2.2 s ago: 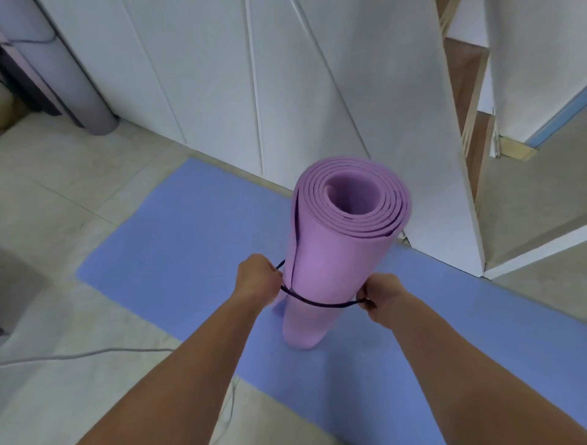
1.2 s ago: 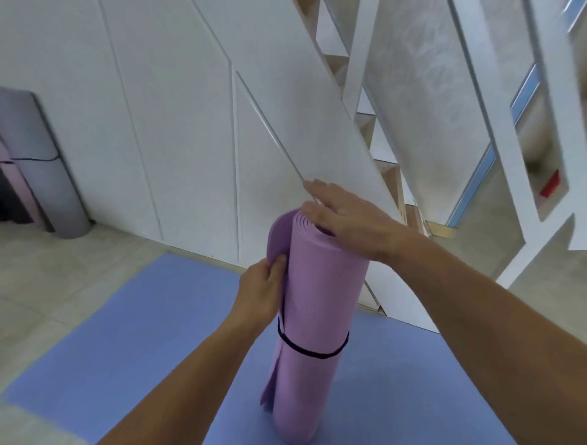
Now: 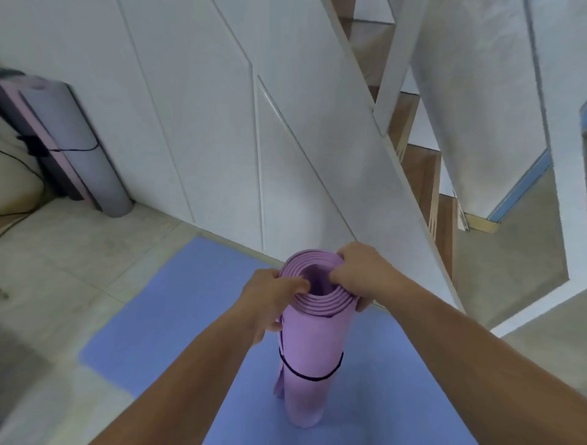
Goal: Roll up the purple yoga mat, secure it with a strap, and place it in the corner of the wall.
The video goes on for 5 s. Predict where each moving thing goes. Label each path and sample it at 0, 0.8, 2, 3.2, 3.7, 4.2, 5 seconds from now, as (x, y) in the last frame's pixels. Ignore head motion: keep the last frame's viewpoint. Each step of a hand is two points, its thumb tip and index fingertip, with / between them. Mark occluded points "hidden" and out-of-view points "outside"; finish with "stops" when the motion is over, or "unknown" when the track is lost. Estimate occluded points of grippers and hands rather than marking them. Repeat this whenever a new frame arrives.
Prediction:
purple yoga mat: (314, 338) outside outside outside outside outside outside
left hand: (306, 286)/(302, 285) outside outside outside outside outside outside
right hand: (336, 278)/(339, 277) outside outside outside outside outside outside

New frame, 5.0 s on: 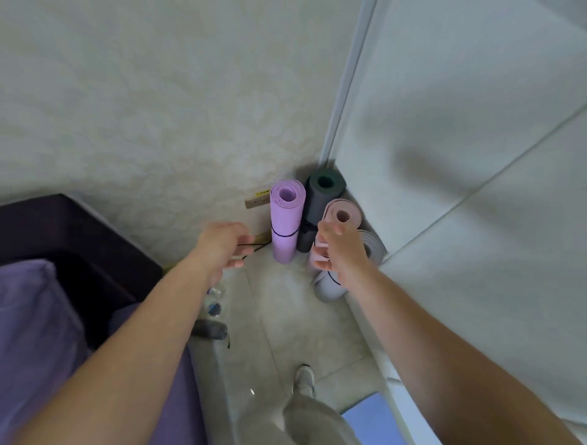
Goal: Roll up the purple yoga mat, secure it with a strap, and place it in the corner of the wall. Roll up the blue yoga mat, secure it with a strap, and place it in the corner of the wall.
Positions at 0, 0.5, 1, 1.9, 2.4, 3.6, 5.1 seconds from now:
blue yoga mat: (374, 422) (374, 422) (374, 422) (374, 422) (374, 422) outside hidden
left hand: (247, 229)/(249, 231) outside outside unknown
right hand: (318, 222)/(323, 233) outside unknown

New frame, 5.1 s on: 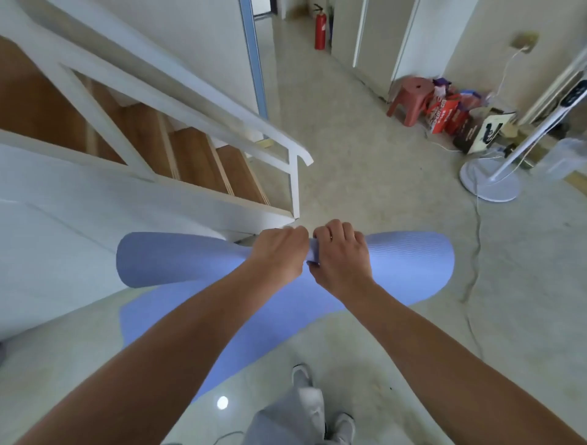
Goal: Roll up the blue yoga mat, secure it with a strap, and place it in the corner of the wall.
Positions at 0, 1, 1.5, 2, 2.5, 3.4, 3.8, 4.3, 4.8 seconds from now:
blue yoga mat: (284, 294) (108, 402) (118, 414) (105, 426) outside outside outside outside outside
left hand: (296, 250)/(295, 240) (133, 386)/(121, 373) (125, 359)/(122, 352) (106, 384)/(111, 371) (75, 420)/(81, 393) outside/(42, 392) (29, 429)/(25, 381) outside/(16, 384) (0, 432)/outside
right hand: (317, 271)/(326, 246) (172, 369)/(166, 349) (164, 371)/(169, 339) (146, 387)/(153, 349) (115, 407)/(126, 356) (88, 439)/(91, 349) (54, 444)/(68, 376) outside/(43, 392) (21, 439)/(29, 377)

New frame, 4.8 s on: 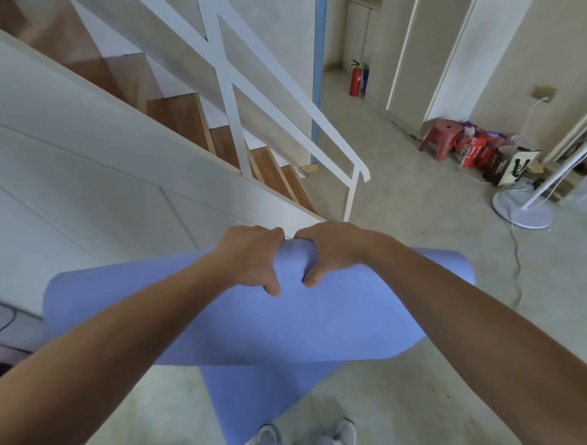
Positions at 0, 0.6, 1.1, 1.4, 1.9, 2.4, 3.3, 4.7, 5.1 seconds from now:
blue yoga mat: (280, 321) (280, 305) (281, 276) (264, 240) (250, 153) (293, 245) (353, 268) (394, 275) (392, 261)
left hand: (278, 289)/(273, 249) (271, 278)/(270, 238) (269, 254)/(266, 201) (252, 187)/(243, 154) (238, 93)/(228, 72) (293, 213)/(277, 196) (377, 258)/(371, 250) (410, 326)/(375, 257) (392, 300)/(389, 250)
right hand: (304, 286)/(295, 256) (303, 279)/(297, 251) (300, 243)/(294, 217) (294, 207)/(276, 128) (278, 114)/(250, 12) (315, 183)/(347, 149) (364, 221)/(364, 239) (388, 234)/(401, 252) (422, 214)/(401, 226)

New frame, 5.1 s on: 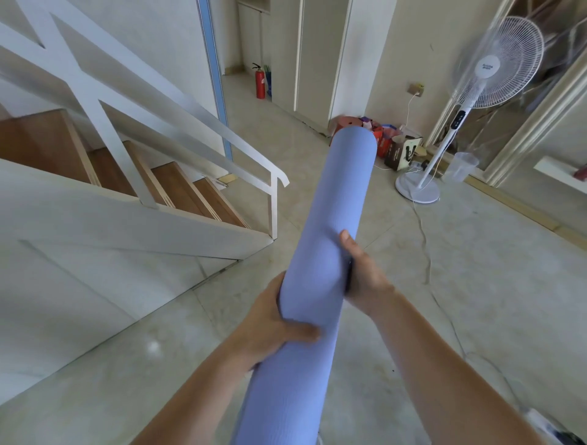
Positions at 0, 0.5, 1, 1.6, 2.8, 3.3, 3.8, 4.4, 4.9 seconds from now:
blue yoga mat: (314, 289) (305, 255) (308, 268) (287, 248) (270, 215) (264, 237) (236, 213) (260, 196) (261, 204)
left hand: (320, 338)/(309, 278) (320, 321)/(280, 255) (299, 315)/(306, 266) (291, 288)/(275, 227) (297, 287)/(245, 231) (269, 292)/(250, 225) (265, 276)/(216, 217) (304, 280)/(223, 211) (274, 280)/(246, 204)
right hand: (334, 233)/(318, 245) (285, 251)/(317, 256) (309, 227)/(322, 231) (303, 214)/(292, 221) (246, 219)/(298, 193) (263, 201)/(278, 183) (199, 244)/(272, 159) (226, 202)/(300, 170) (271, 190)/(263, 171)

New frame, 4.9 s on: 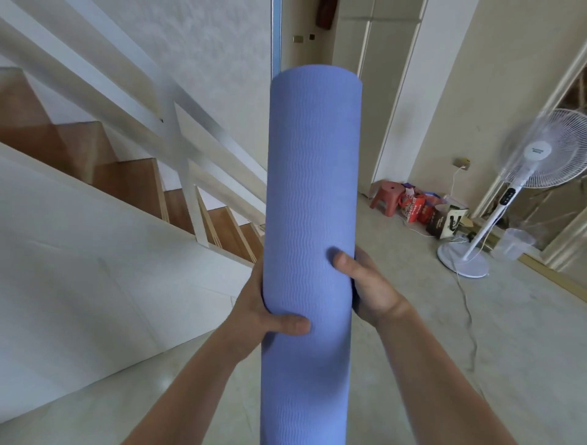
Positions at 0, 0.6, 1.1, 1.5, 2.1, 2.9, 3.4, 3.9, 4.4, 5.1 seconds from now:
blue yoga mat: (309, 261) (287, 250) (301, 259) (305, 224) (303, 256) (313, 359) (335, 389) (359, 396) (363, 390) (378, 377)
left hand: (312, 331)/(295, 259) (303, 294)/(268, 244) (306, 312)/(281, 242) (310, 291)/(261, 248) (304, 286)/(279, 238) (311, 373)/(309, 363) (338, 401)/(325, 391) (360, 387)/(347, 380) (354, 366)/(357, 371) (368, 402)/(385, 350)
right hand: (321, 253)/(313, 234) (254, 291)/(321, 222) (300, 246)/(319, 217) (273, 241)/(330, 218) (304, 235)/(316, 219) (332, 377)/(327, 373) (349, 368)/(346, 387) (375, 370)/(372, 394) (362, 380)/(372, 375) (393, 382)/(388, 356)

